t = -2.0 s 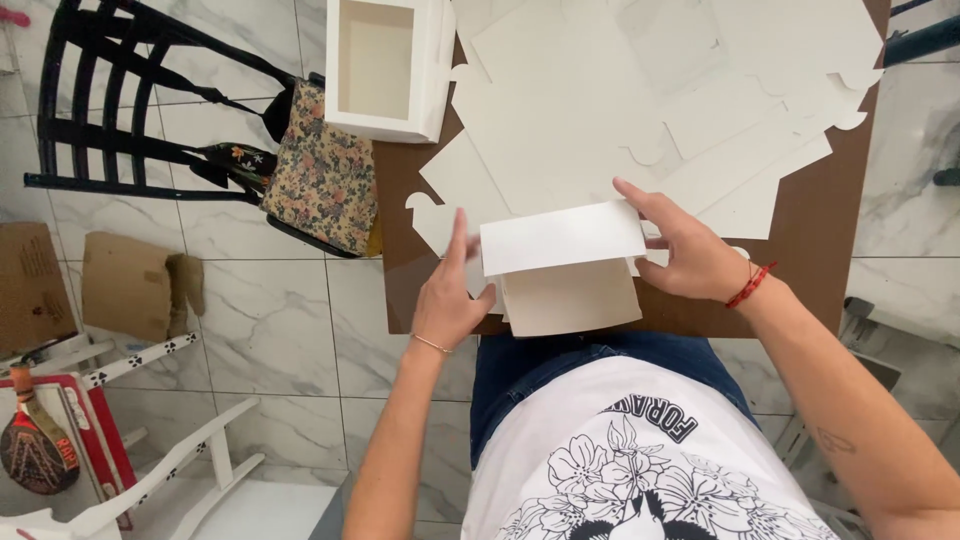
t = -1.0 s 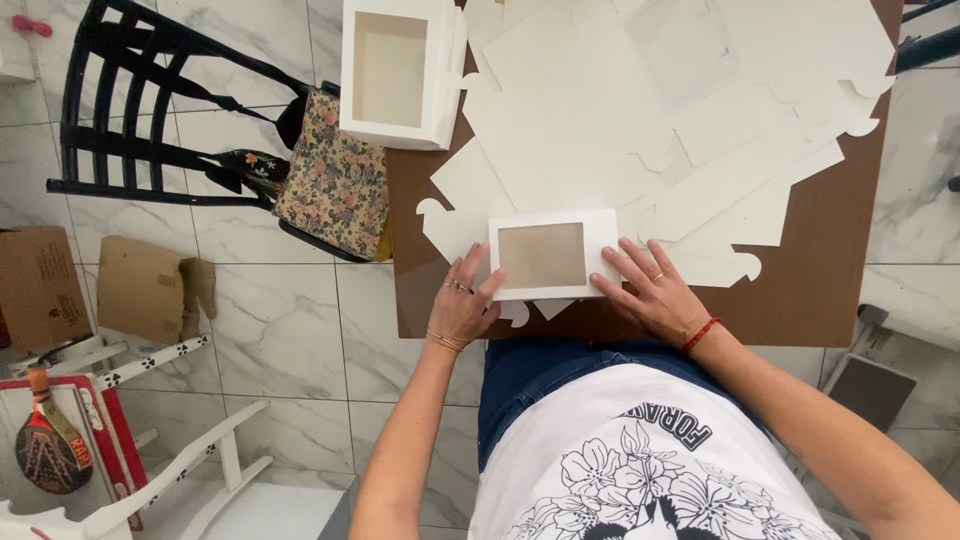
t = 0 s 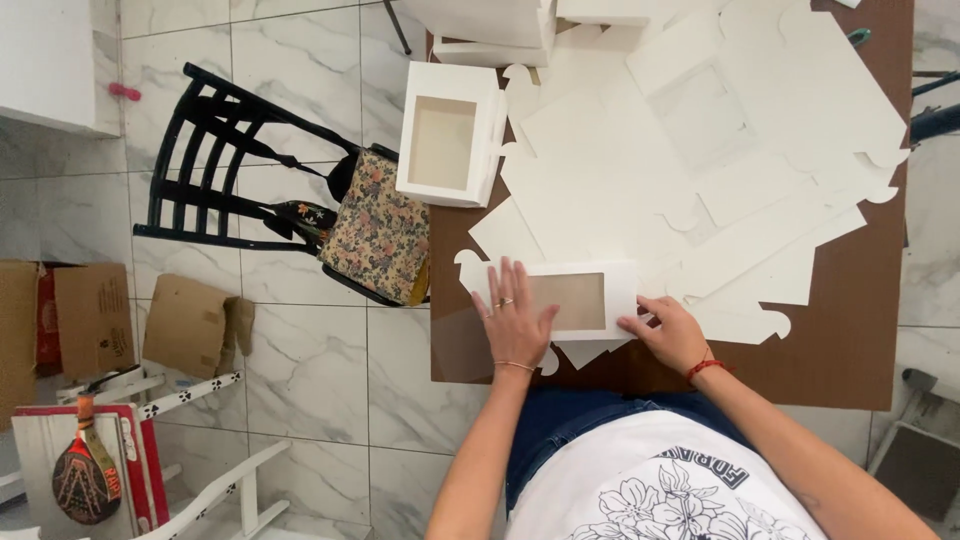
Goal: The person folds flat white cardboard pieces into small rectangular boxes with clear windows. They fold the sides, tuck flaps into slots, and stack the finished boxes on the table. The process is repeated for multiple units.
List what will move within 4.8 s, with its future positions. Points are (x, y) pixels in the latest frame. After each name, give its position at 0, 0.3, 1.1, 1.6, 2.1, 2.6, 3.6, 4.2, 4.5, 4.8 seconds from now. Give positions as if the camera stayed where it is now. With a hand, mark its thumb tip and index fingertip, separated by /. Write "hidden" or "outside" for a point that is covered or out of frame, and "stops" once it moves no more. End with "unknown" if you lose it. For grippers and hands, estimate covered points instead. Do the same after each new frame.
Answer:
white cardboard window box: (570, 301) (582, 299) (424, 126) stops
white cardboard window box blank: (648, 168) (648, 168) (648, 168) (648, 168) (656, 162) (715, 202) (851, 285) (789, 170) (692, 240) (685, 229)
left hand: (560, 307)/(519, 264) (529, 309)/(517, 285) (423, 180)/(399, 202) (450, 213)/(433, 224) (574, 269)/(559, 264) (606, 316)/(602, 303) (605, 332)/(615, 313) (668, 246)/(639, 192) (614, 294)/(592, 262) (607, 292)/(581, 250)
right hand: (621, 322)/(635, 300) (616, 318)/(620, 305) (654, 299)/(649, 265) (726, 282)/(723, 272) (694, 270)/(687, 268) (926, 235)/(809, 214) outside (844, 307)/(872, 271) (823, 329)/(785, 307) (748, 315)/(775, 282)

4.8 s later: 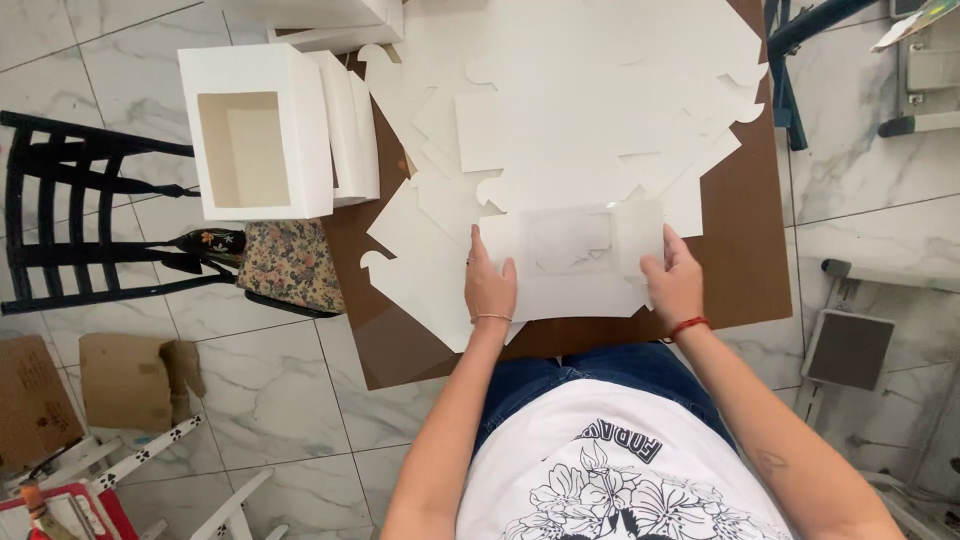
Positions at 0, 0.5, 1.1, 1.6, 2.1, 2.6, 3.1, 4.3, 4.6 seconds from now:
white cardboard window box blank: (570, 187) (562, 181) (569, 184) (564, 172) (570, 161) (564, 176) (567, 182) (591, 203) (575, 213)
left hand: (509, 266)/(475, 230) (565, 273)/(544, 243) (480, 159)/(456, 130) (515, 116)/(513, 112) (506, 78)/(485, 54) (505, 96)/(484, 65) (504, 96)/(506, 62) (520, 228)/(492, 175) (505, 242)/(483, 208)
right hand: (642, 261)/(662, 223) (587, 284)/(585, 252) (636, 125)/(655, 115) (581, 114)/(587, 115) (615, 53)/(613, 32) (595, 64)/(603, 49) (607, 74)/(613, 63) (739, 155)/(692, 161) (626, 118)/(565, 128)

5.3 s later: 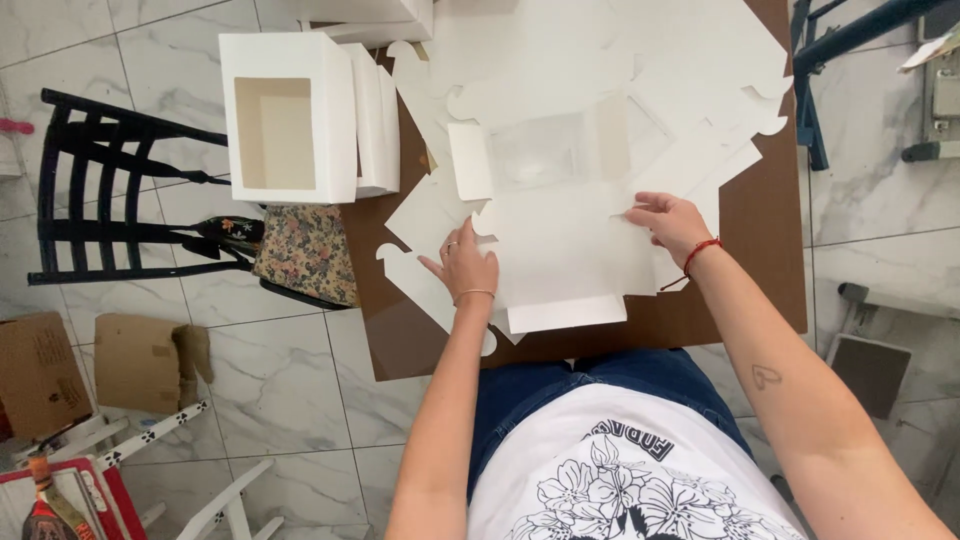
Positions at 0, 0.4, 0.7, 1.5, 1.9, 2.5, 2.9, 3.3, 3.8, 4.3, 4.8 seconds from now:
white cardboard window box blank: (552, 207) (546, 204) (547, 203) (540, 211) (533, 207) (531, 203) (526, 208) (529, 214) stops
left hand: (490, 257)/(470, 222) (525, 245)/(507, 213) (531, 246)/(520, 199) (625, 271)/(615, 263) (609, 271)/(608, 265) (601, 277)/(606, 253) (447, 302)/(446, 271) (457, 304)/(495, 276) (521, 303)/(524, 295) (556, 291)/(559, 287) (539, 291)/(543, 294)
right hand: (629, 216)/(641, 199) (602, 221)/(598, 192) (626, 217)/(613, 192) (613, 325)/(627, 339) (614, 301)/(615, 292) (613, 270)/(615, 274) (527, 304)/(535, 297) (502, 326)/(514, 326) (546, 335)/(562, 346) (560, 328)/(572, 337) (555, 319)/(566, 325)

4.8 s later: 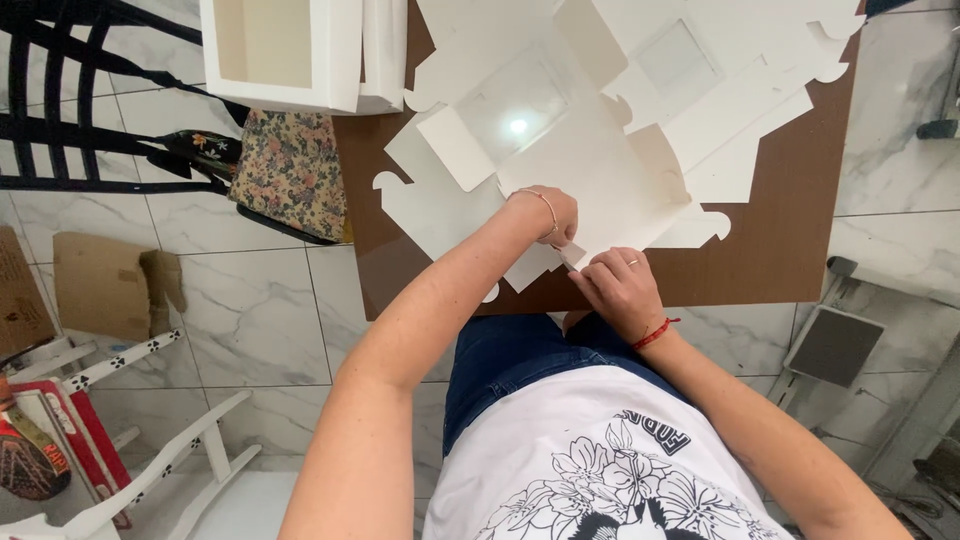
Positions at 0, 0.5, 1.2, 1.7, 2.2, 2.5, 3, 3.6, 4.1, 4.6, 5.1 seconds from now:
white cardboard window box blank: (558, 153) (563, 151) (535, 170) (546, 195) (562, 241) (560, 237) (558, 252) (552, 253) (552, 226) (575, 227) (571, 241)
left hand: (555, 240)/(559, 244) (561, 246)/(558, 239) (647, 219)/(602, 207) (600, 259)/(597, 243) (580, 226)/(598, 246) (610, 261)/(601, 250) (609, 260)/(574, 254) (604, 266)/(575, 256) (488, 295)/(484, 278) (483, 270)/(490, 270) (484, 258)/(490, 256)
right hand: (575, 271)/(587, 279) (553, 261)/(577, 256) (622, 150)/(614, 150) (593, 213)/(607, 201) (601, 253)/(614, 238) (600, 273)/(620, 261) (617, 279)/(632, 270) (610, 273)/(632, 259) (642, 326)/(644, 319) (535, 202)/(532, 206) (526, 229)/(528, 236)

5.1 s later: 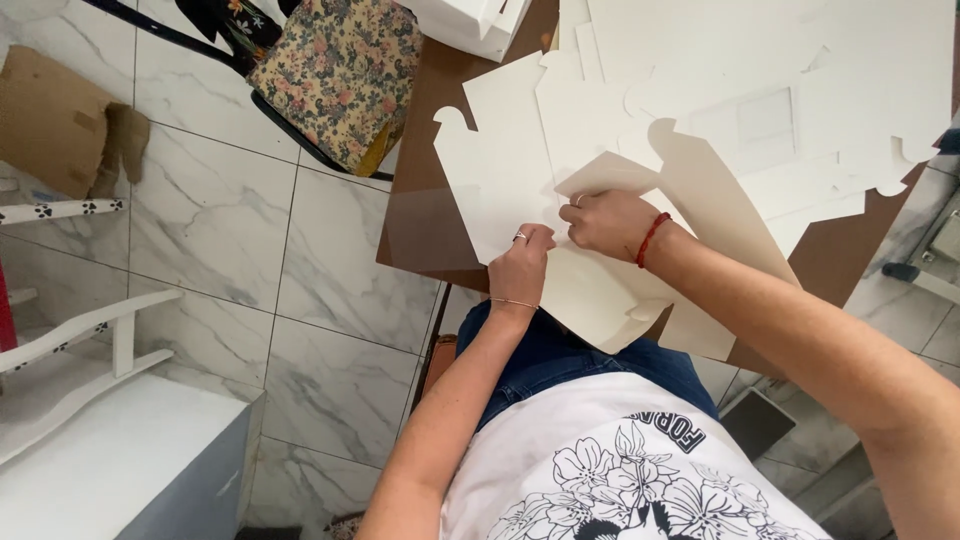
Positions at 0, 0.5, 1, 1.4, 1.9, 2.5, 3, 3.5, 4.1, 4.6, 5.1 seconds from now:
white cardboard window box blank: (638, 252) (636, 251) (646, 248) (646, 255) (644, 250) (636, 267) (635, 267) (659, 253) (668, 248) (664, 230) (655, 222)
left hand: (543, 239)/(550, 239) (539, 239)/(551, 236) (532, 265)/(530, 267) (552, 254)/(556, 257) (544, 252)/(542, 259) (550, 256)/(553, 264) (554, 248)/(548, 253) (597, 260)/(546, 170) (638, 151)/(627, 141) (645, 121)/(648, 95) (670, 136)/(661, 120)
right hand: (593, 225)/(594, 232) (595, 222)/(600, 229) (593, 221)/(597, 227) (598, 212)/(581, 217) (599, 211)/(595, 214) (586, 229)/(579, 238) (577, 231)/(566, 237) (704, 199)/(722, 169) (841, 233)/(848, 213) (757, 179)/(782, 148) (688, 174)/(720, 138)

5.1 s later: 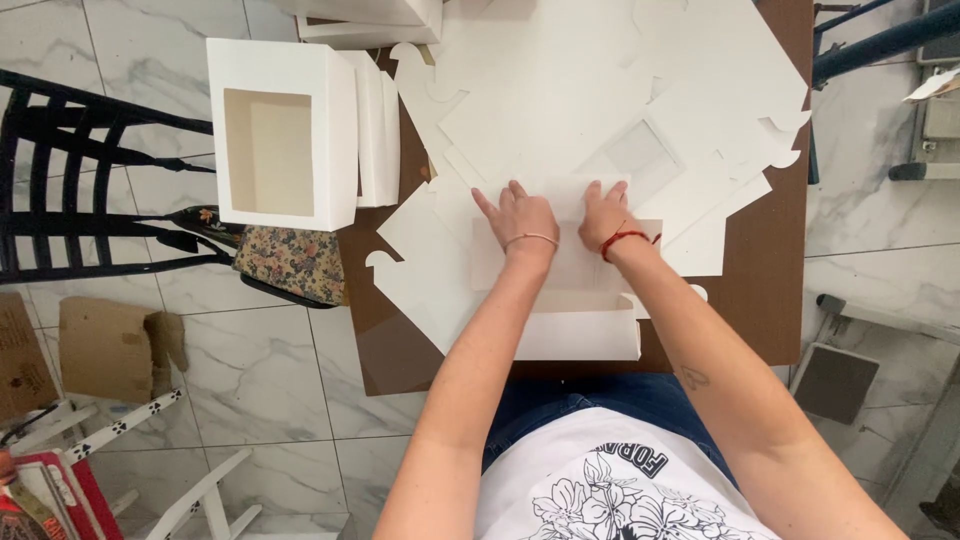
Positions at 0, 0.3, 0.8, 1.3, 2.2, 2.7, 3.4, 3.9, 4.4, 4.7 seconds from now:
white cardboard window box blank: (570, 282) (570, 287) (566, 299) (559, 302) (574, 291) (571, 296) (587, 303) (601, 295) (606, 301) (612, 299)
left hand: (539, 217)/(530, 203) (530, 209)/(508, 183) (521, 217)/(522, 219) (521, 265)/(537, 247) (505, 267)/(487, 230) (519, 262)/(521, 270) (564, 271)/(574, 281) (559, 269)/(564, 282) (592, 278)/(591, 301) (579, 277)/(593, 298)
right hand: (584, 227)/(599, 185) (617, 204)/(634, 183) (622, 238)/(621, 240) (598, 266)/(582, 248) (688, 243)/(661, 238) (586, 194)/(582, 202) (614, 258)/(593, 259) (634, 259)/(634, 272) (665, 273)/(643, 270) (647, 256)/(646, 257)

